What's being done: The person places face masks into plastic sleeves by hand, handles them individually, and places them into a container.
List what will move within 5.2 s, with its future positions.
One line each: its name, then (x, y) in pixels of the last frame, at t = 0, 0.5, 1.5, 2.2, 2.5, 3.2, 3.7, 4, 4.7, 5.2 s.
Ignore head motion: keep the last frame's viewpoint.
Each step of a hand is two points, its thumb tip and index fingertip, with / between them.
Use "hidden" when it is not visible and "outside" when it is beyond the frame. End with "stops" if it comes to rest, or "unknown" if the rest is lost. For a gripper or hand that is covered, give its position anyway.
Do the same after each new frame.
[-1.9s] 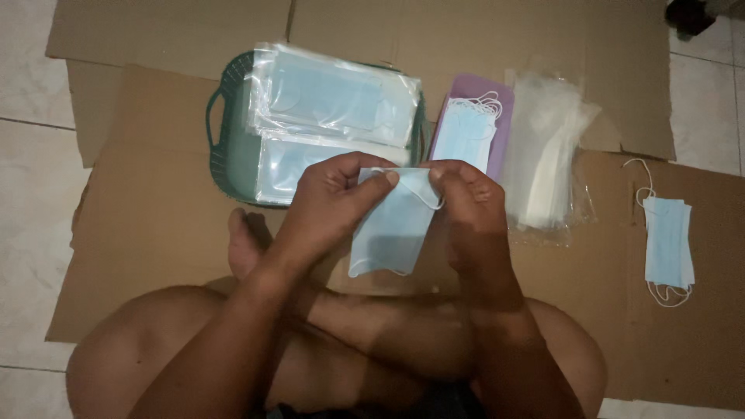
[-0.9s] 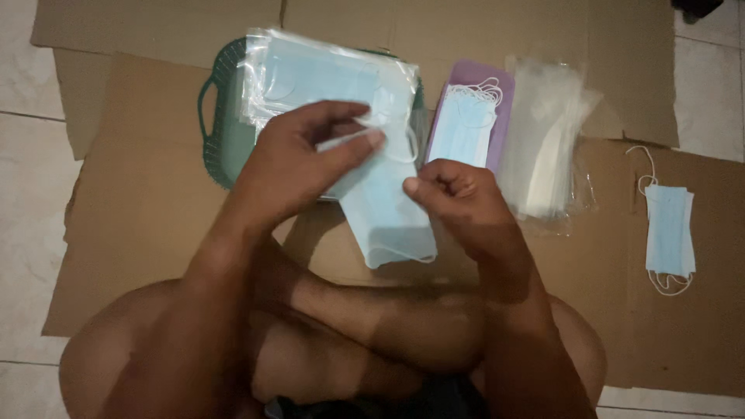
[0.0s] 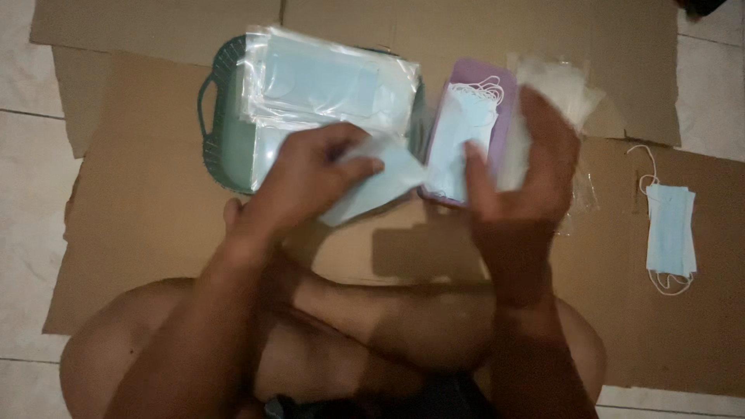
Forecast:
blue face mask: (375, 180) (401, 190) (389, 211) (364, 203) (387, 124) (311, 163) (315, 162) (294, 159) stops
clear plastic sleeve: hidden hidden hidden (368, 201) (414, 111) (330, 165) (333, 166) (318, 156) stops
blue face mask: hidden hidden hidden hidden hidden (462, 136) (462, 136) (462, 136) (461, 138) (349, 179)
left hand: (378, 162)/(377, 151) (375, 143)/(378, 134) (359, 177)/(359, 193) (376, 184)/(386, 177) (377, 170)/(310, 138) (282, 174)/(242, 120) (337, 188)/(330, 174) (361, 232)/(356, 197) (349, 224)/(349, 187) (351, 135)/(356, 131)
right hand: (474, 144)/(529, 94) (438, 160)/(435, 161) (402, 195)/(403, 204) (401, 199)/(399, 204) (433, 148)/(443, 150) (349, 216)/(361, 184) (406, 165)/(415, 151) (443, 173)/(453, 167) (480, 157)/(477, 159) (366, 207)/(377, 194)

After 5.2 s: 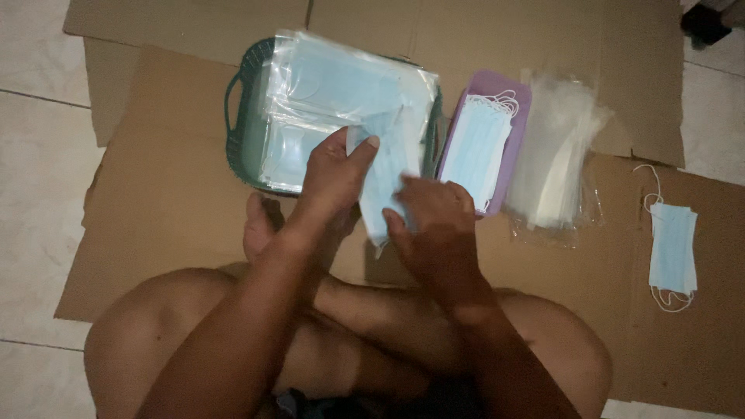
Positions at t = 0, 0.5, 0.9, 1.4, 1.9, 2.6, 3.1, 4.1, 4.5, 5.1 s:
blue face mask: (385, 177) (435, 203) (434, 216) (448, 217) (445, 224) (422, 210) (416, 178) (450, 227) (446, 222) (457, 211)
left hand: (375, 138)/(379, 135) (420, 170)/(421, 164) (397, 158)/(408, 171) (415, 174)/(421, 184) (414, 174)/(430, 187) (408, 170)/(414, 170) (345, 125)/(347, 129) (424, 189)/(425, 184) (412, 181)/(412, 178) (437, 185)/(430, 160)
right hand: (386, 208)/(397, 196) (432, 180)/(435, 189) (427, 204)/(431, 179) (451, 171)/(440, 186) (467, 166)/(441, 181) (417, 192)/(416, 209) (474, 169)/(472, 170) (439, 177)/(438, 184) (444, 175)/(436, 180) (430, 180)/(425, 194)

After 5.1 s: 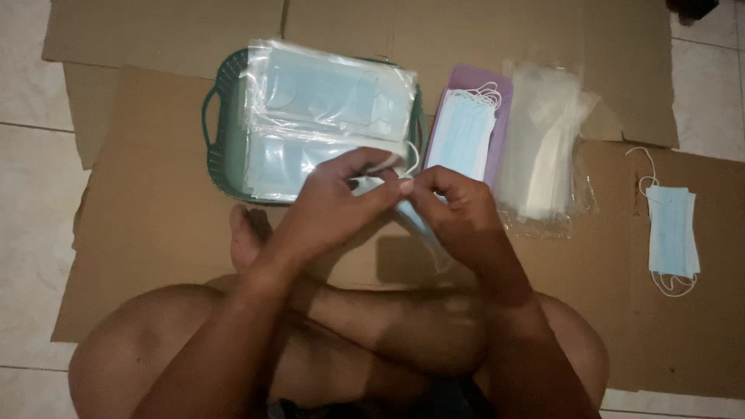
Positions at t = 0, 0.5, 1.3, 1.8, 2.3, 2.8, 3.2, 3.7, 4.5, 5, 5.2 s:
blue face mask: (410, 218) (364, 174) (387, 259) (391, 210) (396, 211) (391, 205) (370, 178) (412, 194) (397, 215) (395, 220) (393, 213)
left hand: (410, 188)/(404, 162) (308, 120)/(315, 127) (368, 213)/(365, 212) (387, 170)/(389, 158) (384, 173)/(386, 159) (377, 159)/(379, 154) (331, 124)/(329, 131) (400, 189)/(406, 165) (384, 173)/(392, 173) (387, 177)/(389, 171) (379, 170)/(379, 164)
right hand: (408, 182)/(404, 196) (423, 197)/(421, 197) (375, 213)/(372, 212) (398, 182)/(407, 169) (425, 165)/(419, 177) (402, 186)/(404, 192) (422, 191)/(423, 187) (427, 178)/(418, 165) (437, 166)/(439, 147) (431, 171)/(425, 149) (443, 159)/(422, 151)

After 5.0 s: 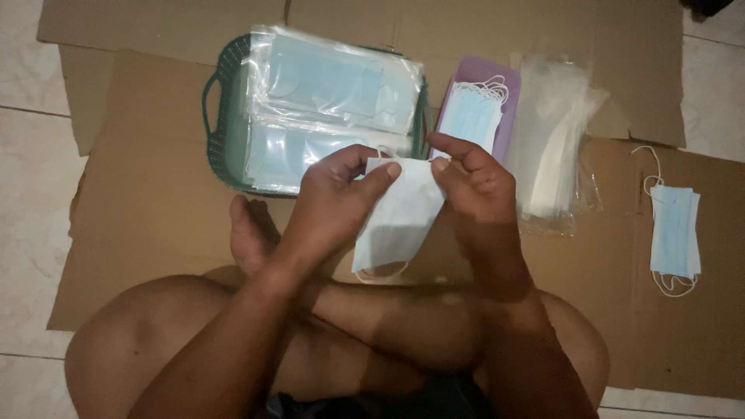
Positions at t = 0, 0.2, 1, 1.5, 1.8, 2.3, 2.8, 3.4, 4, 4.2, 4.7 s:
blue face mask: (399, 213) (397, 206) (363, 156) (391, 271) (390, 232) (387, 180) (360, 193) (380, 193) (414, 202) (409, 205) (394, 201)
clear plastic sleeve: hidden hidden hidden hidden hidden hidden (544, 134) (444, 159) (421, 147) (419, 143) (392, 167)
left hand: (392, 168)/(393, 162) (383, 161)/(384, 155) (323, 104)/(320, 117) (408, 223)/(415, 219) (396, 188)/(407, 178) (375, 165)/(377, 129) (346, 172)/(353, 137) (359, 168)/(364, 109) (395, 188)/(403, 175) (386, 194)/(398, 186) (372, 134)/(364, 150)
right hand: (438, 163)/(431, 141) (450, 151)/(428, 143) (432, 195)/(429, 204) (389, 199)/(382, 197) (361, 228)/(354, 213) (523, 188)/(551, 161) (513, 197)/(510, 186) (461, 180)/(448, 149) (441, 178)/(425, 178) (444, 161)/(411, 173) (408, 211)/(407, 203)

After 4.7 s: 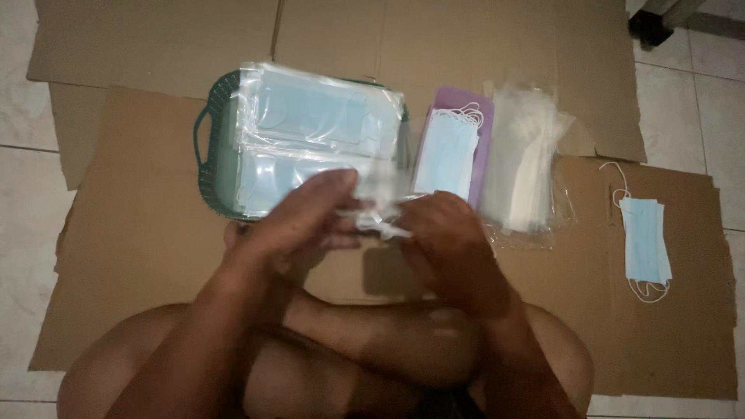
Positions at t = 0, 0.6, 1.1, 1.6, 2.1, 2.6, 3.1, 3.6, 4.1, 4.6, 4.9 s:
blue face mask: (382, 223) (376, 275) (412, 234) (428, 235) (434, 229) (419, 242) (429, 232) (443, 227) (434, 232) (438, 235) (441, 237)
clear plastic sleeve: (378, 192) (362, 160) (364, 188) (285, 144) (315, 147) (324, 152) (352, 168) (348, 161) (354, 160) (358, 167) (360, 165)
left hand: (358, 164)/(352, 176) (372, 198)/(369, 170) (372, 201)/(373, 186) (337, 160)/(334, 164) (337, 154)/(344, 172) (364, 172)/(362, 170) (364, 178)/(363, 159) (350, 165)/(352, 164) (368, 177)/(364, 171) (359, 169)/(356, 175) (358, 166)/(354, 176)
right hand: (395, 232)/(394, 225) (380, 274)/(364, 276) (414, 208)/(412, 208) (436, 202)/(435, 205) (445, 199)/(446, 201) (420, 201)/(416, 202) (437, 195)/(435, 200) (462, 198)/(464, 202) (437, 193)/(434, 196) (443, 197)/(439, 198) (443, 198)/(436, 197)

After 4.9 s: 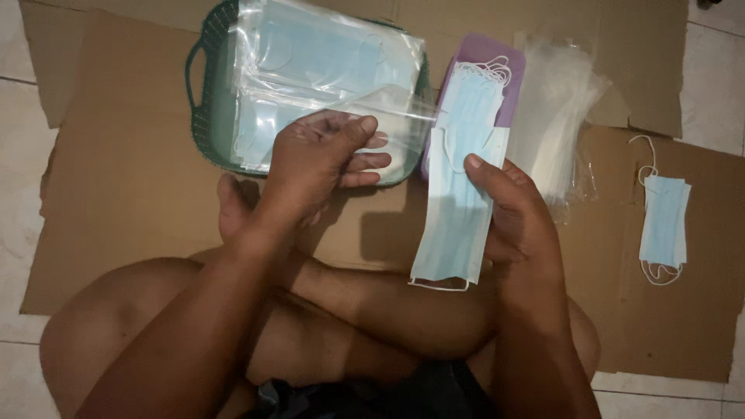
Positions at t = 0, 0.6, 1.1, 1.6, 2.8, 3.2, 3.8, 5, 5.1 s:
blue face mask: (459, 204) (450, 199) (439, 204) (430, 214) (382, 190) (379, 161) (346, 119) (342, 104) (341, 101)
clear plastic sleeve: (375, 116) (374, 118) (379, 116) (395, 132) (371, 159) (368, 141) (340, 110) (339, 97) (338, 94)
left hand: (373, 116)/(367, 128) (376, 120)/(370, 129) (394, 134)/(388, 114) (400, 169)/(408, 114) (345, 109)/(306, 20) (346, 110)/(305, 26) (323, 99)/(289, 22) (334, 109)/(329, 53) (335, 105)/(329, 49)
right hand: (466, 160)/(457, 159) (459, 156)/(455, 155) (443, 160)/(443, 164) (431, 176)/(419, 174) (411, 188)/(430, 201) (423, 178)/(422, 180) (385, 194)/(389, 179) (370, 234)/(372, 197) (364, 239)/(367, 190)

